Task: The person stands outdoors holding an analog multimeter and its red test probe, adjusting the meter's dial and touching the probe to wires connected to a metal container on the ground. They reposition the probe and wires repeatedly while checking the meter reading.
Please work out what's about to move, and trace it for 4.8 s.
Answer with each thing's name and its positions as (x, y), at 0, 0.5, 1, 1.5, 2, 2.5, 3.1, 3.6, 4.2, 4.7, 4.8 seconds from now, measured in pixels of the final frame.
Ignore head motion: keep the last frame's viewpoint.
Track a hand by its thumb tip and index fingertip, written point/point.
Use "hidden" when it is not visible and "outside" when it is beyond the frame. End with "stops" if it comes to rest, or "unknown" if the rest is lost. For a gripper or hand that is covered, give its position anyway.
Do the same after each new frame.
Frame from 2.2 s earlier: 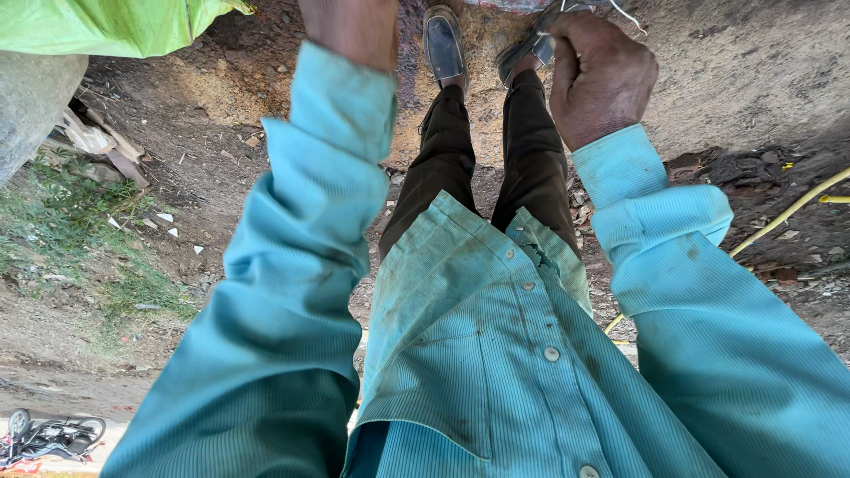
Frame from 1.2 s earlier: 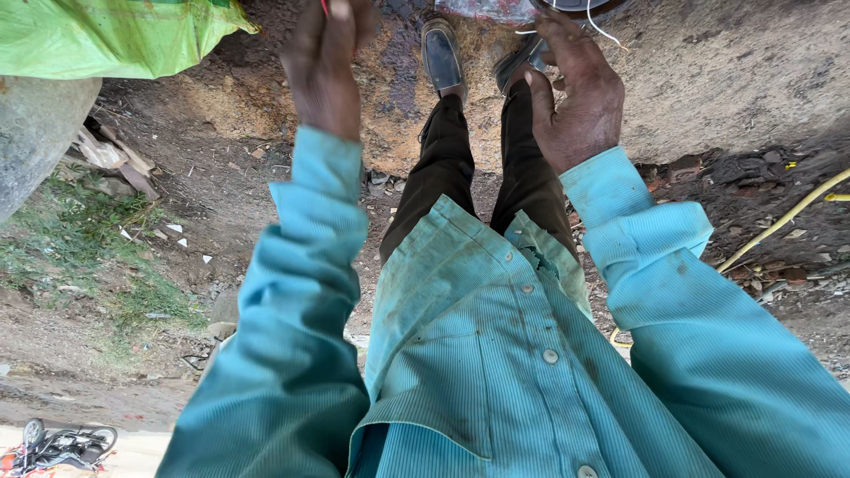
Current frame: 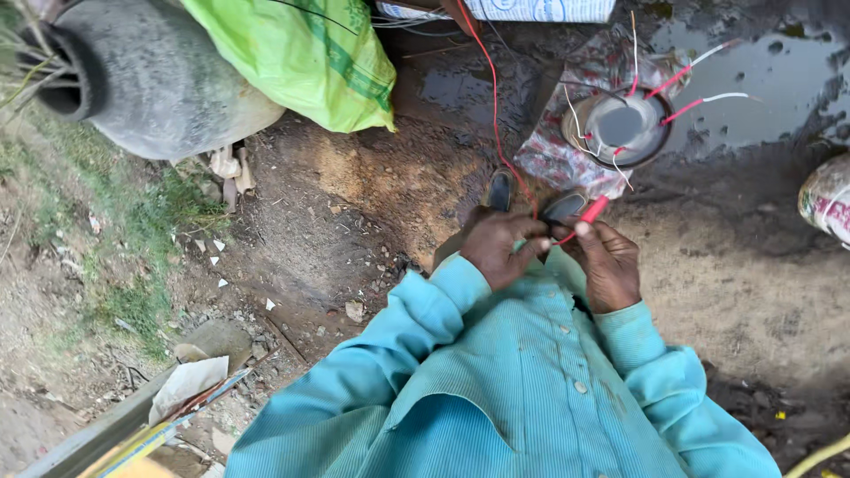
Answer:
red alligator clip test probe with lead: (592, 211) (612, 207) (575, 225) (555, 209) (561, 174) (552, 173) (548, 180) (552, 183) stops
left hand: (545, 244)/(544, 230) (388, 17)/outside outside outside outside outside outside outside outside stops
right hand: (581, 227)/(569, 221) (607, 227)/(598, 223) (564, 240)/(563, 241) (559, 220)/(559, 221) (565, 186)/(564, 188) (554, 181)/(557, 184) (548, 189)/(553, 190) (554, 191)/(560, 191) stops

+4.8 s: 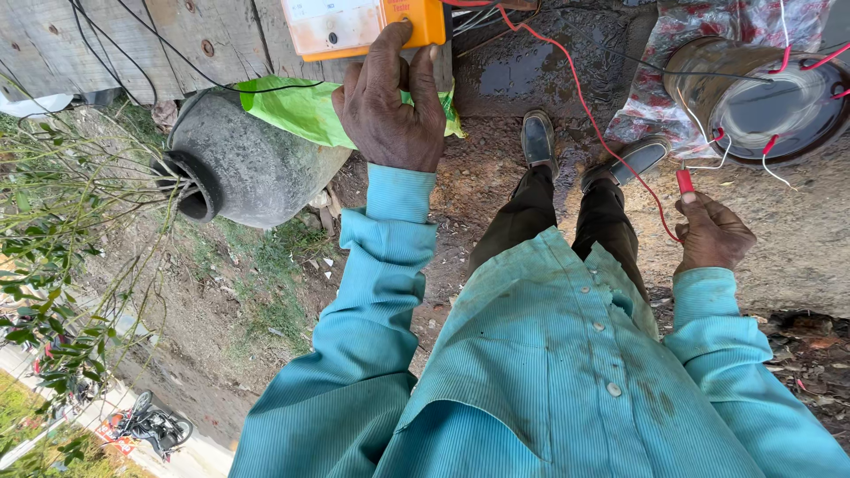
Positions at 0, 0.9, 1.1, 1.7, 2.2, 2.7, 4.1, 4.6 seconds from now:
red alligator clip test probe with lead: (684, 182) (684, 181) (684, 182) (685, 182) (686, 184) (685, 185) (541, 206) (520, 210)
left hand: (432, 50)/(408, 25) (426, 52)/(401, 23) (428, 52)/(401, 23) (427, 52)/(401, 23) (445, 52)/(405, 21) (448, 54)/(407, 23) (549, 222)/(553, 223) (526, 225)/(530, 228)
right hand: (686, 194)/(693, 193) (687, 196)/(694, 195) (688, 196)/(693, 194) (687, 195)/(693, 195) (687, 197)/(694, 197) (686, 197)/(693, 198) (674, 218)/(679, 213) (700, 184)/(725, 174)

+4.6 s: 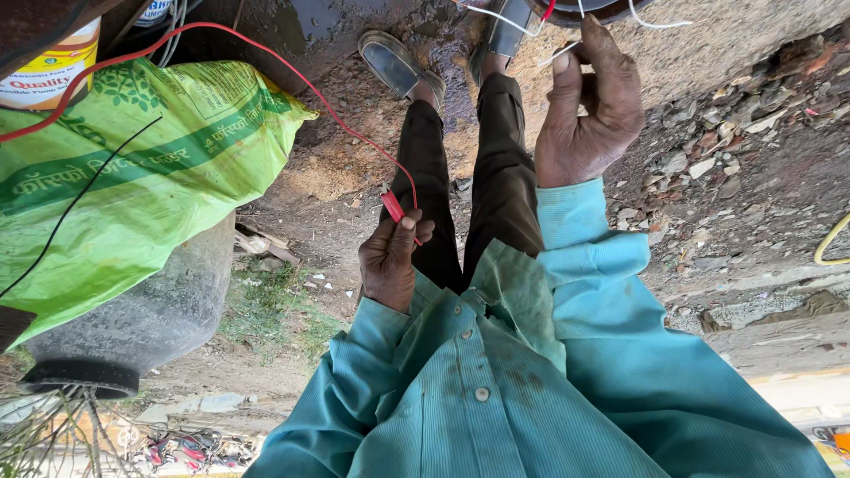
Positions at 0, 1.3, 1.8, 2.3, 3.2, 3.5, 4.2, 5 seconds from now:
red alligator clip test probe with lead: (392, 206) (398, 202) (399, 197) (401, 192) (411, 189) (433, 179) (584, 169) outside
short white motor wire with copper tip: (568, 48) (564, 4) (560, 7) (555, 51) (561, 4) stops
long white motor wire with red sleeve: (648, 25) (648, 25) (648, 25) (648, 25) outside outside stops
left hand: (408, 221)/(418, 213) (414, 217)/(422, 208) (415, 212)/(423, 202) (418, 207)/(425, 197) (427, 205)/(429, 192) (445, 203)/(448, 189) (560, 213)/(562, 188) (372, 221)/(353, 188)
right hand: (563, 59)/(587, 27) (575, 27)/(576, 46) (562, 42)/(565, 66) (547, 81)/(552, 78) outside (665, 21)/outside (583, 191)/(563, 170) outside

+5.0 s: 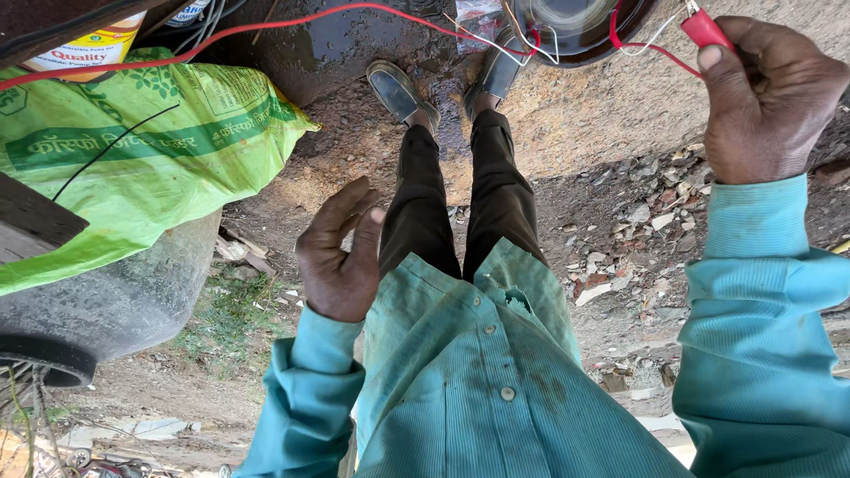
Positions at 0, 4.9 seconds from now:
left hand: (378, 214)/(365, 184) outside

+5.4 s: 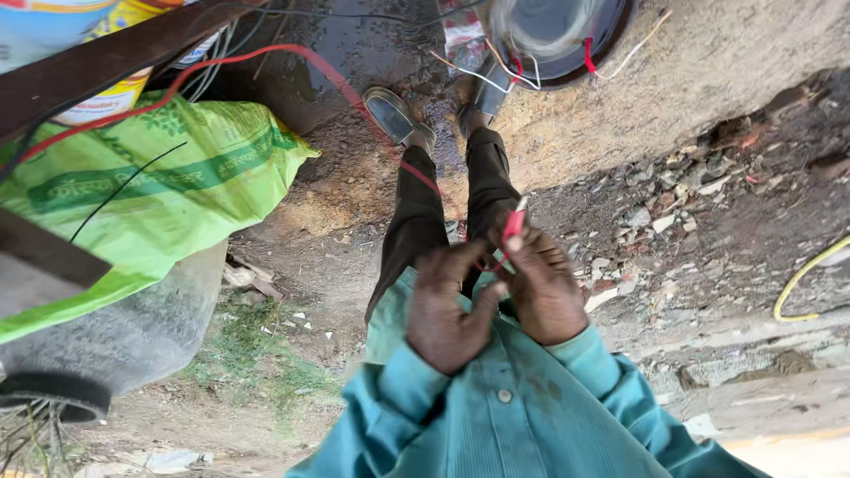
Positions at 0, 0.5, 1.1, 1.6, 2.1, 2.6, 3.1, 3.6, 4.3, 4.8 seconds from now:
red alligator clip test probe with lead: (513, 227) (433, 221) (419, 215) (416, 211) (416, 207) (417, 206) (417, 206) (419, 205) (426, 199) (429, 192)
short white motor wire with copper tip: (534, 81) (534, 81) (534, 81) (534, 81) (534, 81) (534, 81) (547, 79) (567, 84) stops
long white motor wire with red sleeve: (622, 66) (622, 66) (632, 69) (640, 71) (659, 62) (641, 61) stops
left hand: (498, 283)/(479, 246) (446, 249)/(443, 242) (431, 240)/(428, 232) (426, 236)/(424, 227) (427, 230)/(424, 223) (426, 230)/(424, 222) (428, 232)/(424, 221) (430, 230)/(426, 219) (434, 222)/(428, 215) (436, 216)/(432, 208)
right hand: (520, 247)/(517, 243) (609, 94)/(635, 93) (665, 86)/(659, 68) (636, 93)/(636, 86) (624, 91)/(632, 90) (603, 108)/(613, 116) (562, 96)/(564, 86) (579, 80)/(588, 75) (574, 93)/(584, 99) (568, 90)/(581, 89)

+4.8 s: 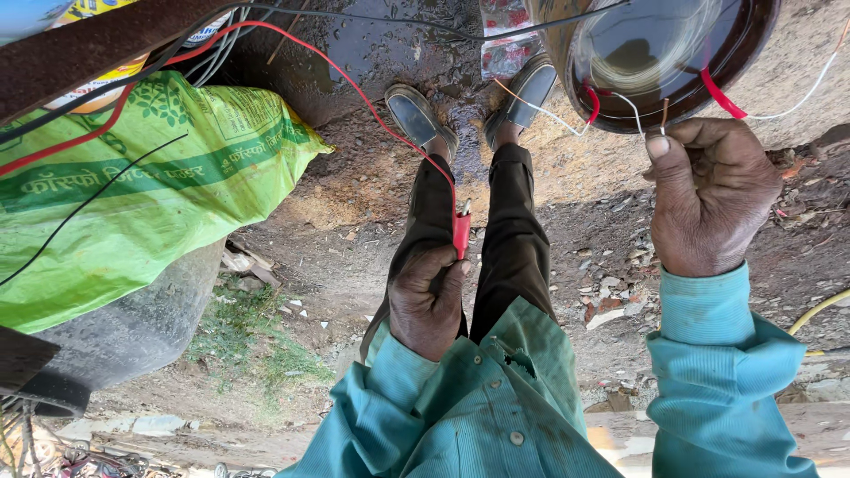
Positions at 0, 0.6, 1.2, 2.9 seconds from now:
red alligator clip test probe with lead: (461, 234) (540, 257) (613, 193) (663, 101)
short white motor wire with copper tip: (652, 129) (623, 111) hidden hidden
left hand: (466, 264)/(462, 254) (522, 292)/(517, 278) outside outside
right hand: (657, 137)/(671, 135) (529, 282)/(527, 254) (609, 228)/(618, 206) (626, 143)/(641, 124)

